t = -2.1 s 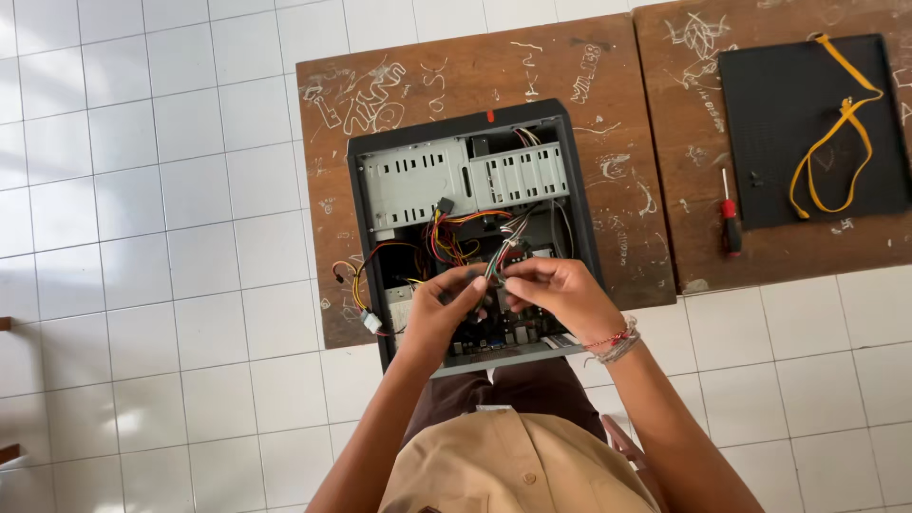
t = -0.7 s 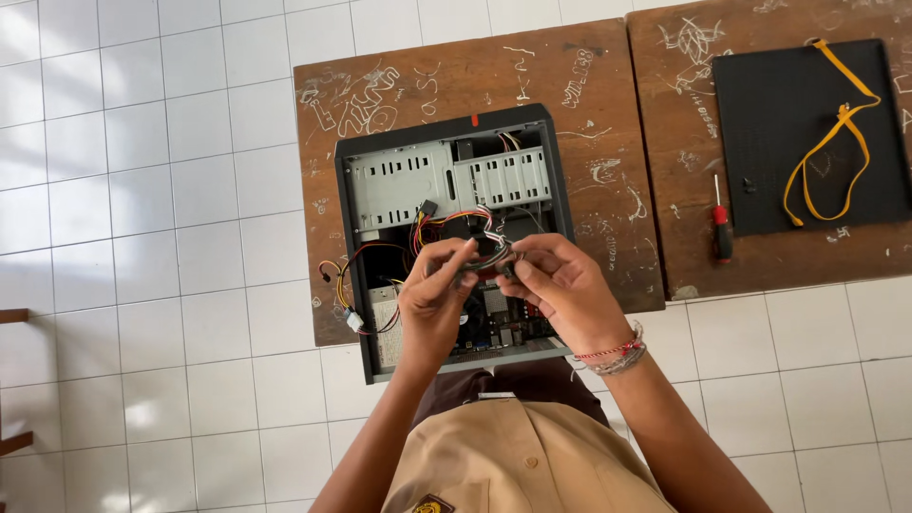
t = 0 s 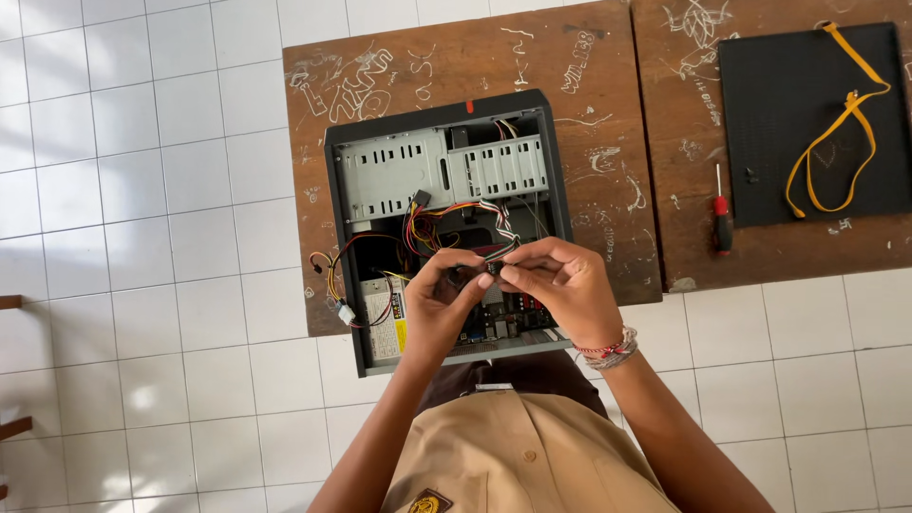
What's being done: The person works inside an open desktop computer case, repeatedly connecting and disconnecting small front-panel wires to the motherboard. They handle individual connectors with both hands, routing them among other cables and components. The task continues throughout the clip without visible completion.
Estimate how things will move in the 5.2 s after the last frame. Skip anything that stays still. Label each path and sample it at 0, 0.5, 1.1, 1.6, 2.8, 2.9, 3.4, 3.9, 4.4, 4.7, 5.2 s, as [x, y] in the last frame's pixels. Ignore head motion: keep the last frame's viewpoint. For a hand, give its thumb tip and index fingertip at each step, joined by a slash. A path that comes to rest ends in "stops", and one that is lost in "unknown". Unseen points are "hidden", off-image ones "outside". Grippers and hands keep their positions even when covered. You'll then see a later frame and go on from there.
bundle of thin front-panel wires with black connectors: [506, 247] [513, 263] [525, 263] [525, 269] [518, 267] [534, 254] [519, 260] [508, 267] [510, 270] [510, 272] [495, 271]
left hand: [487, 274]/[478, 261] [495, 289]/[492, 275] [482, 293]/[501, 280] [476, 290]/[484, 279] [493, 310]/[508, 315] [488, 298]/[502, 291] [518, 277]/[514, 252] [506, 281]/[511, 265] [511, 285]/[513, 278] [510, 286]/[512, 282] [494, 283]/[496, 279]
right hand: [506, 273]/[508, 256] [512, 284]/[510, 270] [553, 287]/[542, 276] [549, 287]/[538, 277] [517, 286]/[531, 261] [531, 279]/[542, 250] [532, 283]/[536, 270] [519, 289]/[524, 273] [526, 276]/[522, 287] [529, 279]/[525, 290] [635, 236]/[613, 237]

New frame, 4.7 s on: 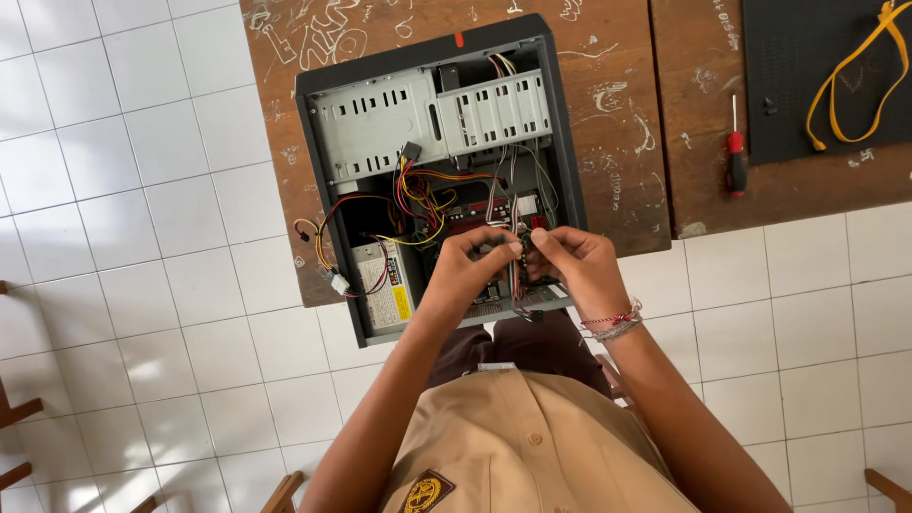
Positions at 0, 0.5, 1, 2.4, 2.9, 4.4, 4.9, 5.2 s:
left hand: [515, 243]/[517, 239] [497, 240]/[498, 236] [511, 240]/[510, 238] [515, 235]/[512, 233] [527, 231]/[525, 225] [521, 232]/[512, 228] [511, 214]/[505, 213] [508, 232]/[489, 197]
right hand: [536, 235]/[531, 247] [652, 180]/[626, 182] [646, 201]/[623, 203] [601, 217]/[578, 224] [604, 217]/[581, 223] [628, 213]/[607, 218] [517, 265]/[517, 256] [537, 249]/[534, 234]

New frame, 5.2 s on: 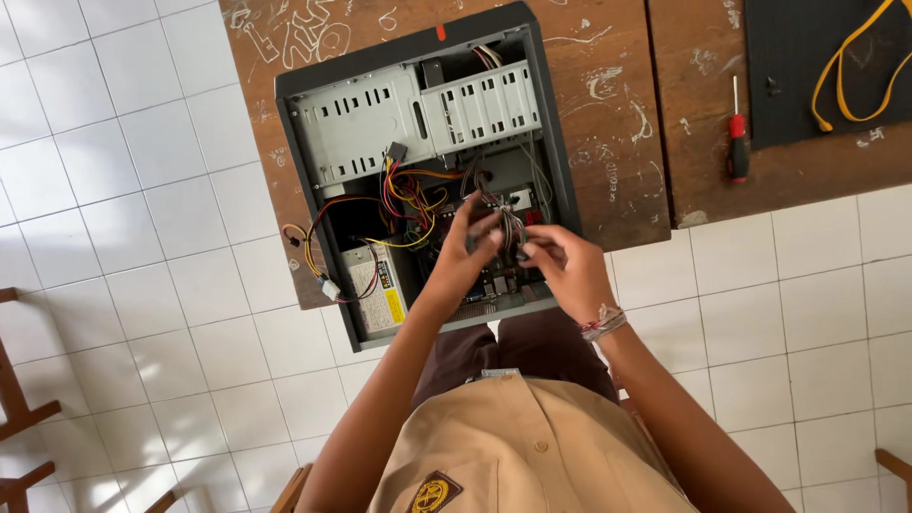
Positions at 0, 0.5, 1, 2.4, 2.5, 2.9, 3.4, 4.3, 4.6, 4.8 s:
left hand: [498, 231]/[479, 194] [492, 244]/[486, 198] [496, 238]/[497, 204] [484, 230]/[488, 221] stops
right hand: [529, 247]/[526, 231] [525, 248]/[522, 226] [526, 242]/[521, 225] [533, 242]/[538, 225] [540, 240]/[545, 232] [542, 237]/[544, 235] [537, 238]/[538, 234] stops

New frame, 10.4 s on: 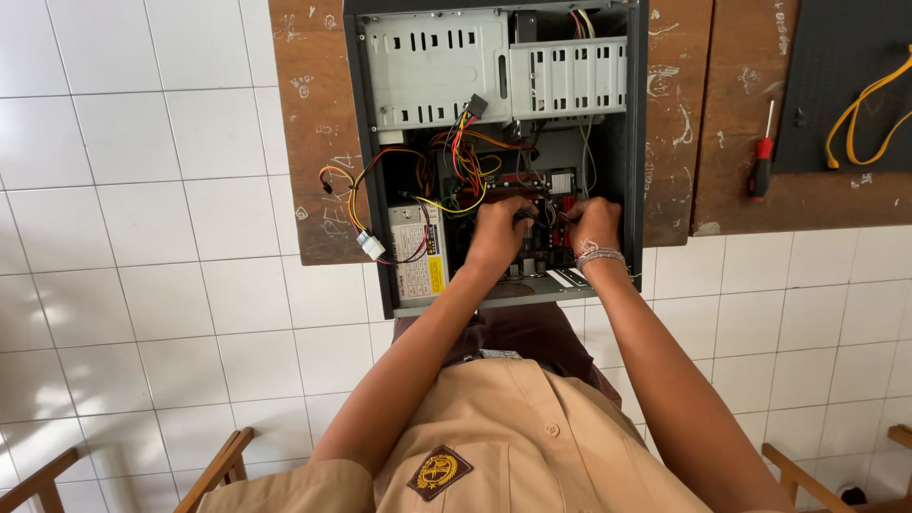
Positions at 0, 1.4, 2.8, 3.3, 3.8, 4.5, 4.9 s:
left hand: [530, 216]/[537, 208] [529, 217]/[536, 210] [527, 214]/[530, 200] [532, 205]/[534, 196] [559, 237]/[554, 201] [558, 245]/[560, 227] [553, 242]/[565, 217]
right hand: [573, 227]/[564, 216] [576, 227]/[563, 218] [562, 225]/[567, 215] [548, 231]/[561, 209] [543, 237]/[547, 235] [576, 221]/[559, 211] [567, 222]/[560, 207]

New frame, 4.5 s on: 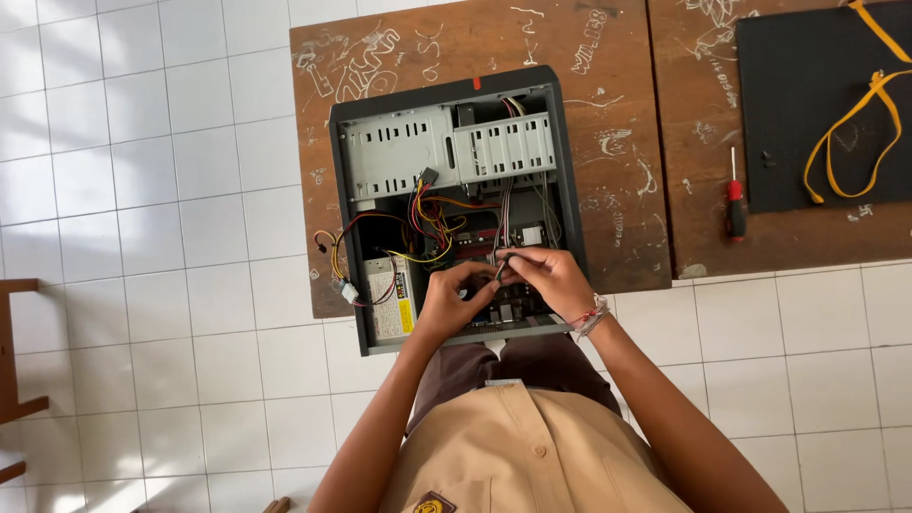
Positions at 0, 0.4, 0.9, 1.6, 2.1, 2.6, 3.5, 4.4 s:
bundle of thin front-panel wires with black connectors: [500, 248] [496, 245] [492, 246] [492, 236] [485, 236] [489, 239] [486, 239] [485, 251]
left hand: [497, 279]/[499, 264] [492, 277]/[497, 254] [494, 276]/[496, 252] [489, 265]/[498, 248] [477, 260]/[480, 256] [477, 258]/[490, 250] [487, 262]/[496, 254] [458, 254]/[460, 245]
right hand: [515, 259]/[503, 252] [509, 261]/[505, 249] [506, 267]/[508, 243] [507, 261]/[508, 242] [562, 225]/[550, 221] [545, 235]/[537, 238] [572, 223]/[551, 235] [471, 296]/[474, 292]

